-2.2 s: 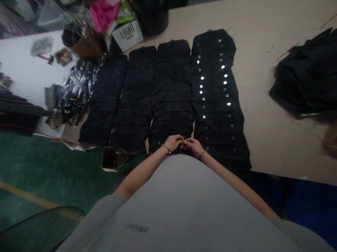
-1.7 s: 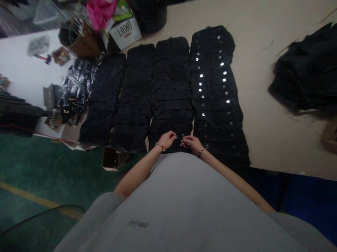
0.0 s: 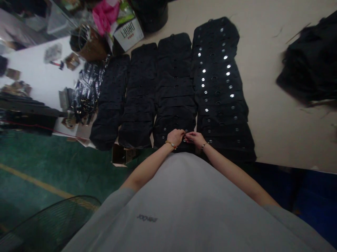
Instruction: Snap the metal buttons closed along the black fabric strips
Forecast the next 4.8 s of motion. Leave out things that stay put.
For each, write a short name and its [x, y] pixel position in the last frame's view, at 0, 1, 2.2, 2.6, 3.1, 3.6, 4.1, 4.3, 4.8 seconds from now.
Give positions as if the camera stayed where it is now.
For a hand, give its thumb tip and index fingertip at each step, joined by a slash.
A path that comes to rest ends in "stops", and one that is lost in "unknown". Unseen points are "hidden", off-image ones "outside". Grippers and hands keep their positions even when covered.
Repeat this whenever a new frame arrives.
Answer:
handful of metal snap discs: [189, 138] [189, 137] [195, 134] [192, 135] [182, 128] [193, 116] stops
silver snap disc: [184, 133] [166, 122] stops
silver snap disc: hidden hidden hidden hidden [179, 122] [166, 107] stops
left hand: [184, 134]/[185, 134] [164, 121]/[165, 122] [187, 123]/[188, 123] [190, 126]/[192, 125] [179, 123]/[180, 123] [165, 108]/[166, 108] [166, 109]/[166, 110] [165, 109]/[165, 109] [188, 109]/[189, 111]
right hand: [186, 136]/[187, 135] [188, 132]/[189, 132] [193, 130]/[192, 127] [189, 130]/[188, 129] [178, 124]/[178, 123] [192, 112]/[191, 110] stops

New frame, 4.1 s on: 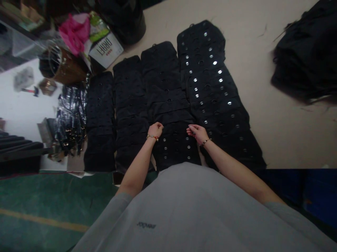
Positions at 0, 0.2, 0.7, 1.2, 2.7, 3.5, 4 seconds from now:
handful of metal snap discs: [193, 132] [193, 131] [193, 132] [194, 132] [190, 122] stops
left hand: [162, 127]/[163, 127] [161, 127]/[161, 127] [186, 125]/[187, 125] [186, 128]/[187, 127] [161, 118]/[160, 120] stops
right hand: [189, 126]/[189, 126] [190, 126]/[189, 127] [189, 127]/[189, 127] [191, 126]/[190, 126] [186, 117]/[185, 117] stops

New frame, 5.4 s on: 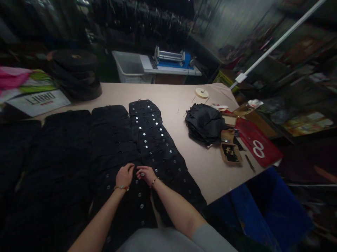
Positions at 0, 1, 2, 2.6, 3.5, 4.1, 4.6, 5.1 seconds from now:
handful of metal snap discs: [142, 174] [141, 171] [143, 170] [141, 155] stops
silver snap disc: [134, 167] [138, 178] stops
left hand: [134, 166]/[135, 165] [135, 163]/[136, 164] [107, 159]/[108, 159] [104, 159]/[106, 158] [137, 151]/[140, 150] [132, 152]/[133, 151] [133, 150]/[134, 148] [117, 148]/[118, 147]
right hand: [139, 169]/[138, 167] [138, 166]/[137, 166] [140, 164]/[139, 163] [137, 151]/[136, 151] [137, 152]/[138, 153] [138, 152]/[138, 150] stops

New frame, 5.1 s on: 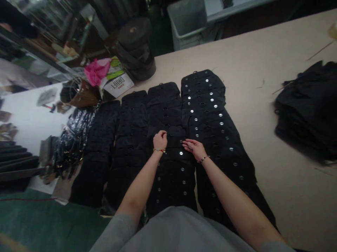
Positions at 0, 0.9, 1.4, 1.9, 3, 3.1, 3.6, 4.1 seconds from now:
silver snap disc: [166, 133] [156, 129] [157, 128] [159, 128] [177, 131] stops
left hand: [166, 134]/[167, 133] [156, 130]/[157, 130] [157, 130]/[158, 129] [160, 131]/[160, 128] [176, 130]/[178, 130] stops

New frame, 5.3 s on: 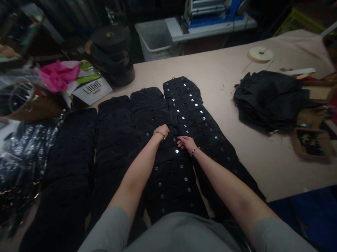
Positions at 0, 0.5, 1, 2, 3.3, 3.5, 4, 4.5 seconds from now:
handful of metal snap discs: [182, 143] [185, 138] [177, 131] [174, 122] [172, 119] stops
left hand: [169, 131]/[168, 132] [168, 131]/[169, 132] [168, 130]/[168, 130] [153, 123]/[153, 123] [165, 117]/[166, 117] stops
right hand: [180, 138]/[178, 138] [180, 132]/[178, 133] [172, 129]/[173, 131] [170, 120]/[167, 119] [170, 117]/[168, 115] [172, 115]/[171, 113] [170, 115]/[169, 114] [169, 113]/[169, 114]

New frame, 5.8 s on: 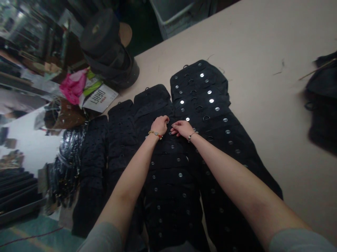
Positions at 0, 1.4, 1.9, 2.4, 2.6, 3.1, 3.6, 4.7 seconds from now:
handful of metal snap discs: [176, 130] [177, 130] [177, 129] [176, 129] [176, 129] [178, 128] [177, 128] [172, 116]
silver snap disc: hidden [172, 125] [146, 129] stops
silver snap disc: hidden hidden hidden hidden [172, 122] [162, 111] [163, 110] [159, 110]
left hand: [166, 121]/[169, 122] [172, 126]/[174, 126] [144, 129]/[145, 128] [146, 126]/[146, 125] [171, 125]/[172, 122] [160, 111]/[161, 111] [162, 110]/[164, 109] [141, 120]/[144, 120]
right hand: [171, 125]/[172, 127] [173, 125]/[172, 126] [175, 126]/[172, 125] [172, 124]/[171, 126] [173, 125]/[171, 126] [175, 128]/[172, 124] [174, 125]/[173, 124] [167, 110]/[164, 111]

